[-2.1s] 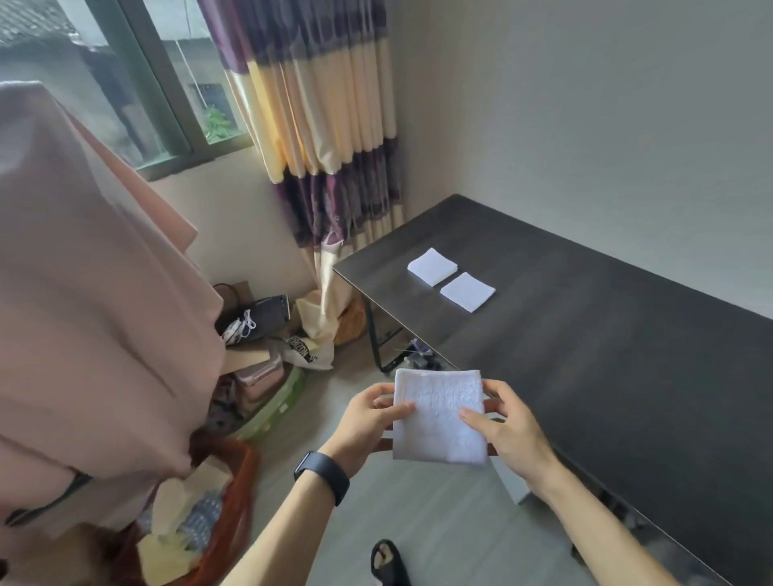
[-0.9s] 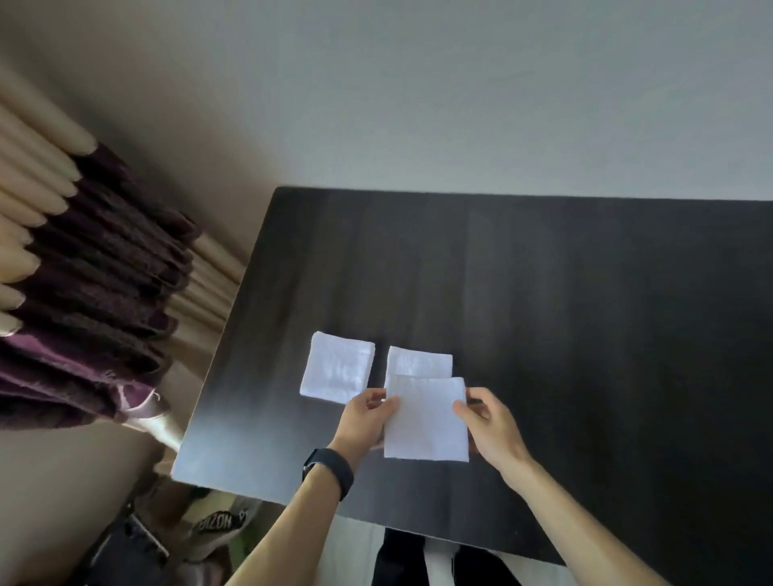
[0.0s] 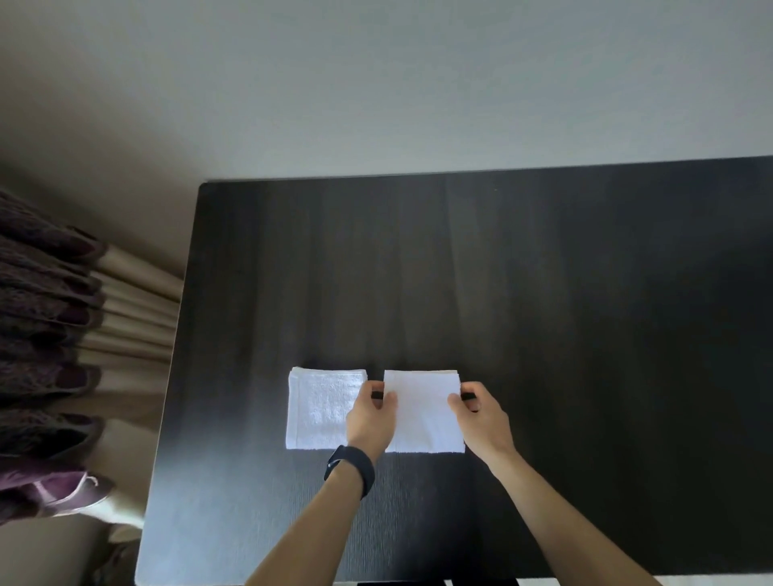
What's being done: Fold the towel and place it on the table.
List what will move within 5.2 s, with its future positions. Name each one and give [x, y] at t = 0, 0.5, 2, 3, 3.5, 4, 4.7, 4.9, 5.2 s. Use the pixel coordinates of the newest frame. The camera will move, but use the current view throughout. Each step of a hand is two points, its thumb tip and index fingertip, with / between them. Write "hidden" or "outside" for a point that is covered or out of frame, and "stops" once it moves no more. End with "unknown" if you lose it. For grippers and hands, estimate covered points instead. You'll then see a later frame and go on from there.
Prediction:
left hand: [389, 389]/[387, 387] [395, 414]/[390, 384] [614, 471]/[628, 413] unknown
right hand: [452, 393]/[455, 390] [459, 414]/[469, 400] outside unknown

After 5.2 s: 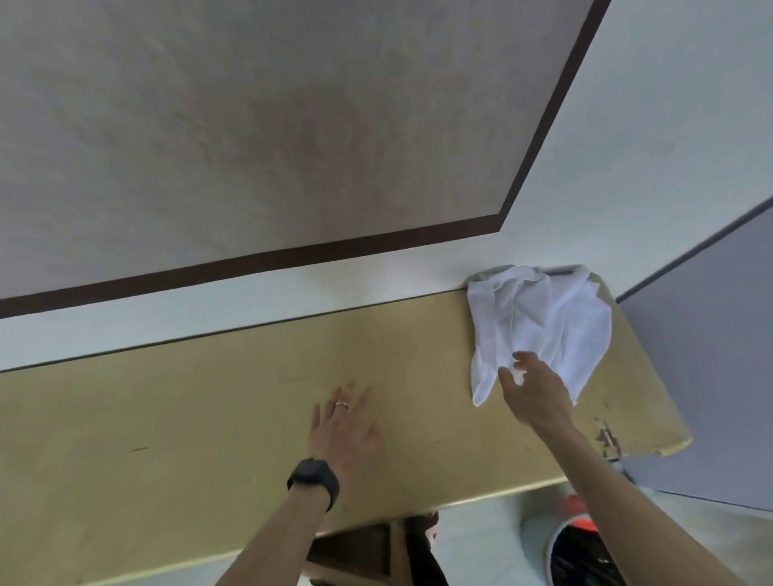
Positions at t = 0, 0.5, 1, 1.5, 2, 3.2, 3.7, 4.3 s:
white towel: [534, 324] [520, 315] [421, 374] [267, 460] [175, 560] [271, 443] [274, 447] [278, 444]
left hand: [377, 420]/[370, 382] [384, 422]/[376, 379] [416, 340]/[429, 312] [200, 425]/[208, 410] [97, 540]/[103, 536] [210, 467]/[207, 463] [215, 475]/[211, 477] [216, 471]/[215, 475]
right hand: [502, 368]/[514, 355] [495, 339]/[496, 339] [441, 327]/[421, 323] [307, 433]/[304, 431] [299, 531]/[296, 537] [344, 454]/[354, 451] [346, 463]/[350, 467] [356, 454]/[355, 465]

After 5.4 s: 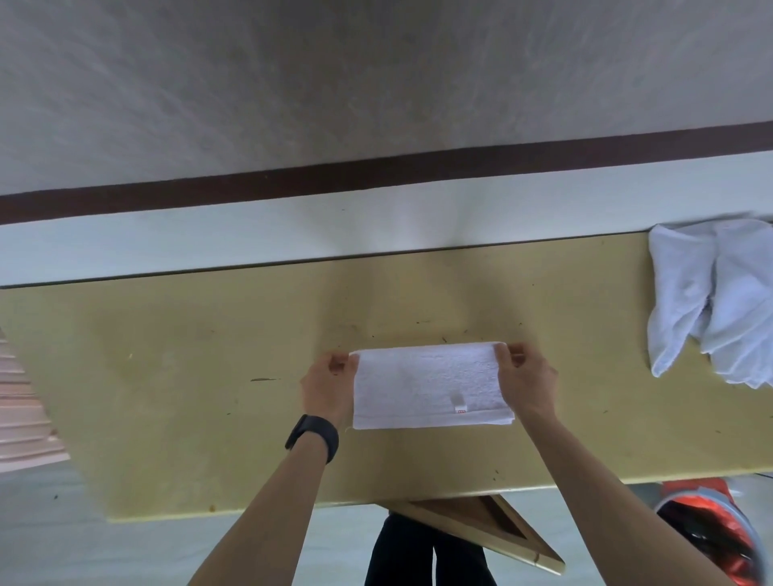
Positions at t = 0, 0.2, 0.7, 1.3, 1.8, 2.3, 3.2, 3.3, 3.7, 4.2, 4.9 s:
white towel: [429, 385] [428, 385] [432, 386] [425, 383] [394, 383] [410, 416] [412, 386] [410, 383] [410, 378] [409, 378] [407, 384]
left hand: [351, 356]/[349, 359] [351, 356]/[347, 360] [402, 405]/[401, 366] [390, 404]/[387, 369] [377, 463]/[376, 434] [358, 507]/[384, 489] [379, 358]/[380, 366] [375, 351]/[378, 360] [372, 342]/[373, 350] [372, 347]/[360, 354] [400, 403]/[381, 355]
right hand: [504, 344]/[501, 351] [503, 343]/[504, 354] [474, 389]/[489, 352] [477, 408]/[496, 372] [420, 406]/[420, 376] [446, 497]/[444, 472] [446, 354]/[441, 359] [445, 348]/[441, 354] [442, 336]/[440, 348] [442, 336]/[451, 349] [424, 389]/[435, 349]

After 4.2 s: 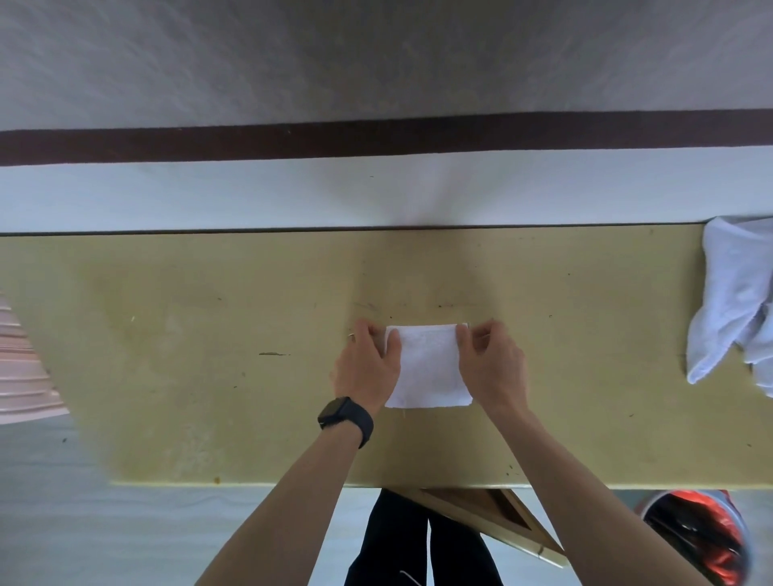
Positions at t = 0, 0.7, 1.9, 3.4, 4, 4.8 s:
left hand: [390, 330]/[376, 336] [416, 390]/[398, 339] [426, 380]/[423, 345] unknown
right hand: [467, 325]/[474, 338] [442, 378]/[456, 336] [454, 364]/[444, 349] unknown

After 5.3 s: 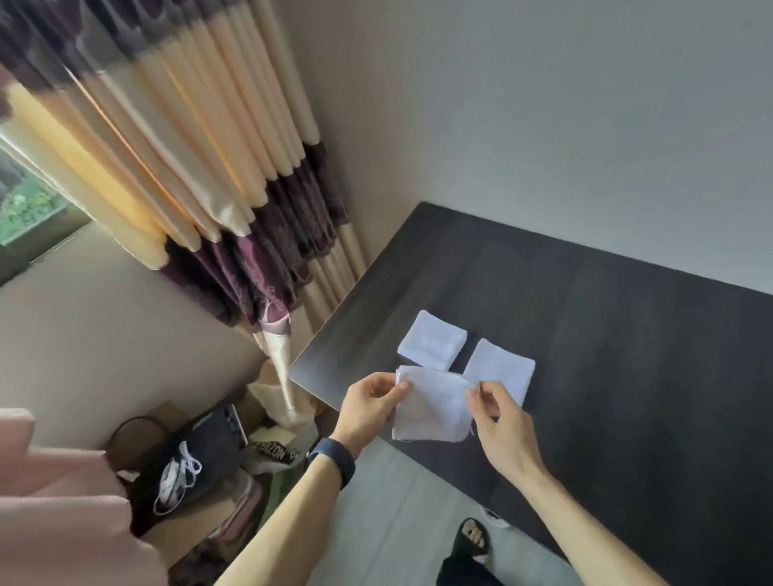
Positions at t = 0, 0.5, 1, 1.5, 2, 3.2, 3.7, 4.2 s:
white towel: [432, 405] [421, 353] [430, 335] [429, 339] [430, 343] [430, 343] hidden hidden
left hand: [407, 380]/[406, 387] [407, 326]/[403, 333] [421, 310]/[419, 313] [422, 313]/[418, 317] [420, 338]/[431, 315] [688, 483]/[729, 441] unknown
right hand: [471, 390]/[469, 399] [452, 340]/[451, 348] [459, 326]/[457, 336] [461, 328]/[462, 339] [438, 346]/[459, 334] outside unknown

